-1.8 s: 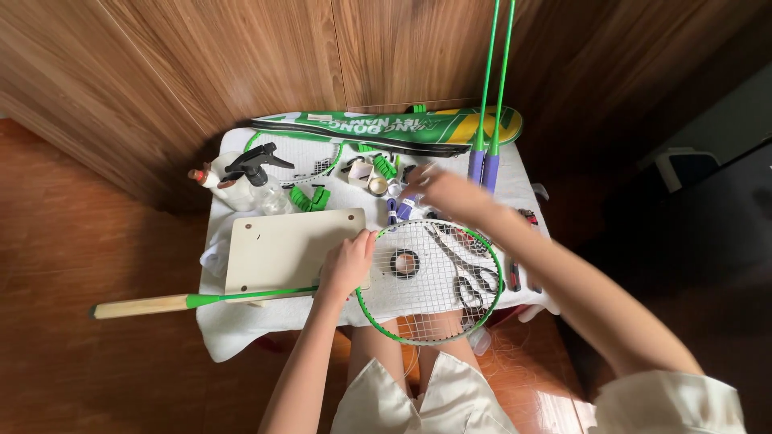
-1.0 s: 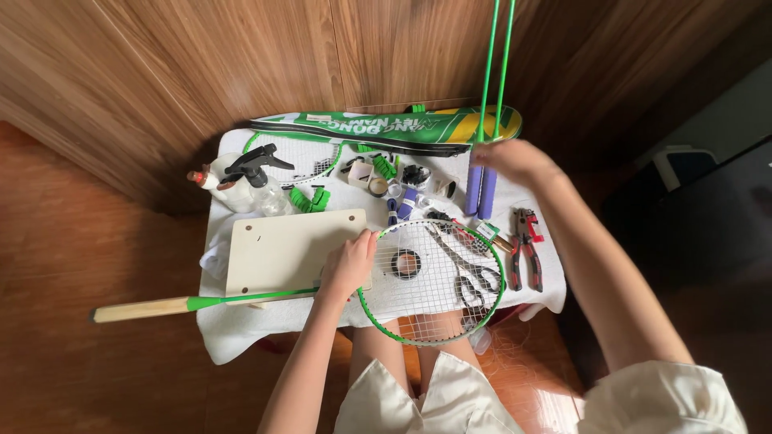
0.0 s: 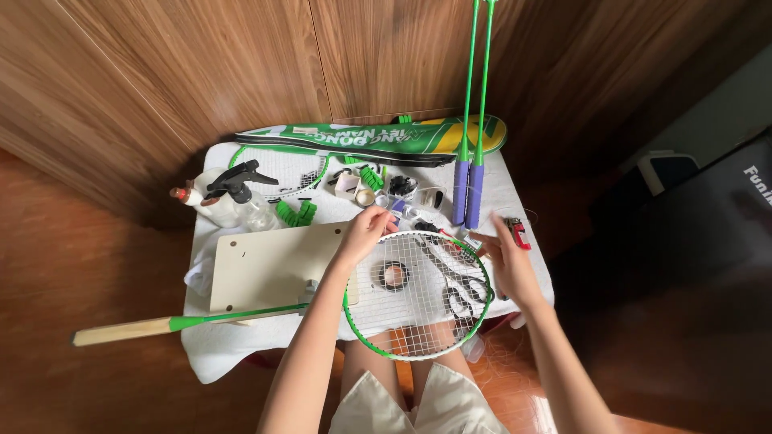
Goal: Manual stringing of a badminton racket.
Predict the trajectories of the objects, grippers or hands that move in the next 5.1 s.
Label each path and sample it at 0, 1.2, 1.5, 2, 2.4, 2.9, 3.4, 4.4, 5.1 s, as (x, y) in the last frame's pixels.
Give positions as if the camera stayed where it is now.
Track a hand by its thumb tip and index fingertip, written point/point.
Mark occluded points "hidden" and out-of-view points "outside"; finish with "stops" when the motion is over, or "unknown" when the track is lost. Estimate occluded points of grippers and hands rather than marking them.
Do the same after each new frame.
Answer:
thin white racket string: (404, 215) (417, 194) (414, 195) (383, 209) (382, 216) stops
left hand: (388, 214)/(392, 219) (381, 204)/(384, 207) (376, 204)/(381, 211) (370, 203)/(376, 209) (372, 206)/(378, 208) stops
right hand: (484, 244)/(488, 217) (471, 240)/(465, 243) (472, 239)/(466, 243) (479, 252)/(471, 250) (406, 321)/(403, 315) (403, 303)/(399, 302) (393, 285)/(392, 283) (393, 255)/(391, 255) (400, 277)/(397, 273)

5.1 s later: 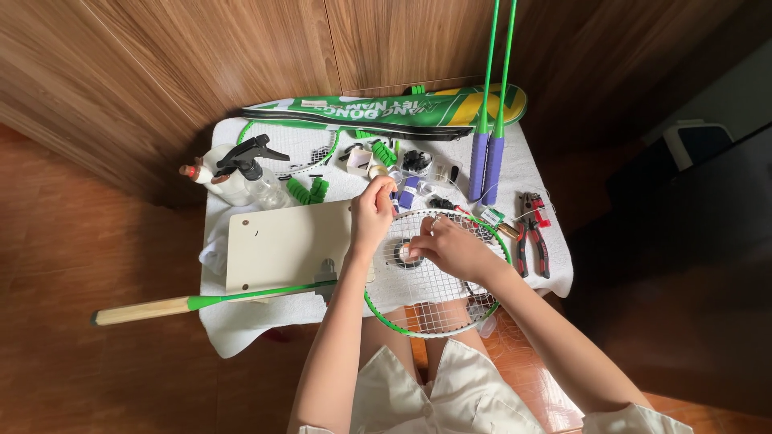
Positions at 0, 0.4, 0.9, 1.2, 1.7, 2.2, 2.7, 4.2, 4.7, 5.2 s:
thin white racket string: (397, 198) (398, 196) (396, 196) (395, 194) (383, 208) (385, 203) (400, 192) (458, 330) (429, 206) (394, 202)
left hand: (387, 186)/(394, 187) (388, 186)/(395, 188) (389, 184)/(394, 186) (386, 185)/(393, 186) (371, 199)/(369, 194) (381, 230)/(384, 230) (382, 230)/(385, 231) (425, 348)/(430, 345) (356, 323)/(359, 345) (400, 345)/(394, 370)
right hand: (416, 256)/(412, 253) (417, 261)/(413, 258) (424, 286)/(421, 286) (427, 295)/(421, 288) (386, 204)/(386, 209) (383, 197)/(384, 205) (400, 186)/(399, 192) (493, 325)/(490, 315) (431, 209)/(430, 202) (394, 195)/(391, 195)

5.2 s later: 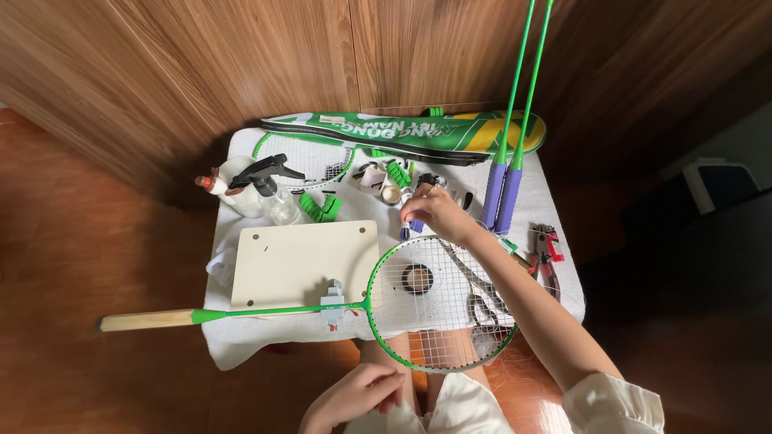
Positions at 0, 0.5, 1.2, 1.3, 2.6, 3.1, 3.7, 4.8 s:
left hand: (402, 377)/(394, 402) (394, 379)/(389, 404) (381, 332)/(391, 328) (376, 312)/(389, 301) (358, 297)/(382, 284) stops
right hand: (405, 220)/(402, 220) (403, 222)/(400, 222) (404, 232)/(400, 231) (405, 230)/(400, 232) (410, 235)/(400, 237) stops

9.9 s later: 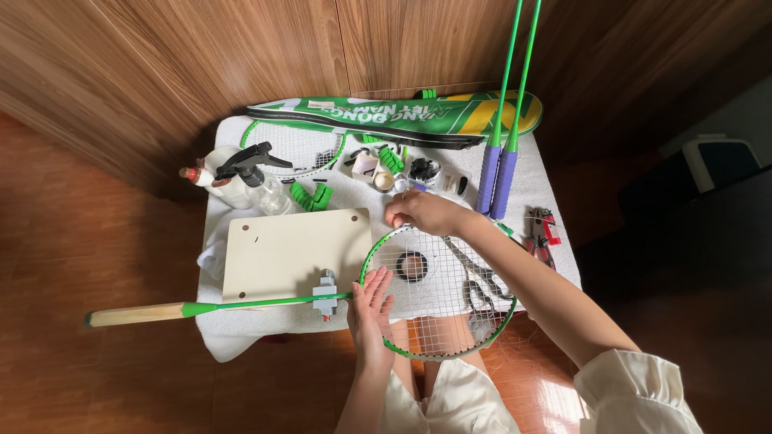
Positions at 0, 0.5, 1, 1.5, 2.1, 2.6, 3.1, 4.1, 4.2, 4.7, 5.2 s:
thin white racket string: (392, 225) (394, 225) (399, 224) (398, 236) (398, 237) (399, 238) (400, 240) (397, 241) (400, 241) (393, 241) (394, 240)
left hand: (352, 285)/(375, 270) (352, 285)/(375, 270) (353, 286)/(376, 271) (354, 284)/(377, 269) (355, 284)/(378, 270) (354, 285)/(376, 271) (356, 285)/(377, 271) (380, 293)/(413, 273) (386, 289)/(415, 269) (376, 267)/(401, 242) (372, 268)/(396, 244)
right hand: (397, 222)/(394, 223) (399, 222)/(395, 222) (405, 222)/(399, 222) (416, 233)/(405, 241) (415, 232)/(405, 236) (409, 242)/(402, 239) (413, 239)/(404, 241) (404, 245)/(395, 241) (407, 244)/(399, 242) (398, 246)/(392, 235) (399, 250)/(384, 233)

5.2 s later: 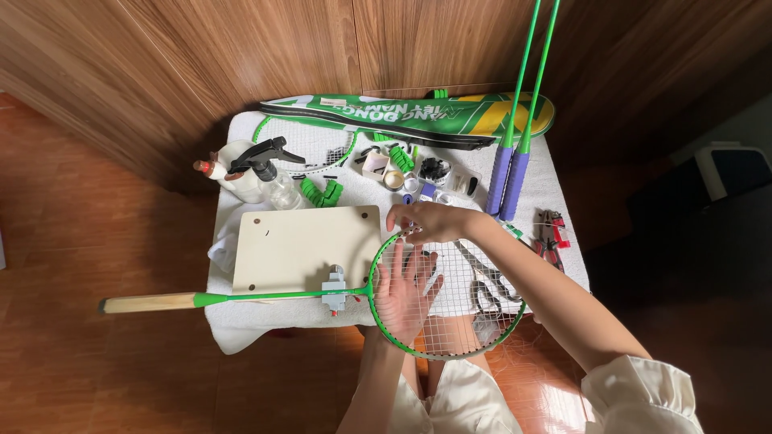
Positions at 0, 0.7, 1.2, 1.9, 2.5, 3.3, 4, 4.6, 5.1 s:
thin white racket string: (399, 236) (400, 236) (400, 237) (399, 253) (398, 297) (395, 245) (409, 232) (403, 223) (414, 208)
left hand: (377, 263)/(401, 240) (371, 270)/(400, 243) (370, 268)/(400, 243) (364, 293)/(394, 267) (374, 314)/(375, 288) (386, 280)/(409, 262) (375, 268)/(403, 246) (374, 266)/(405, 244) (371, 268)/(399, 248)
right hand: (404, 247)/(390, 229) (403, 243)/(394, 232) (401, 241)/(394, 232) (406, 252)/(405, 250) (413, 302)/(405, 300) (400, 248)/(398, 241) (414, 238)/(407, 230) (410, 224)/(400, 223) (421, 209)/(413, 206)

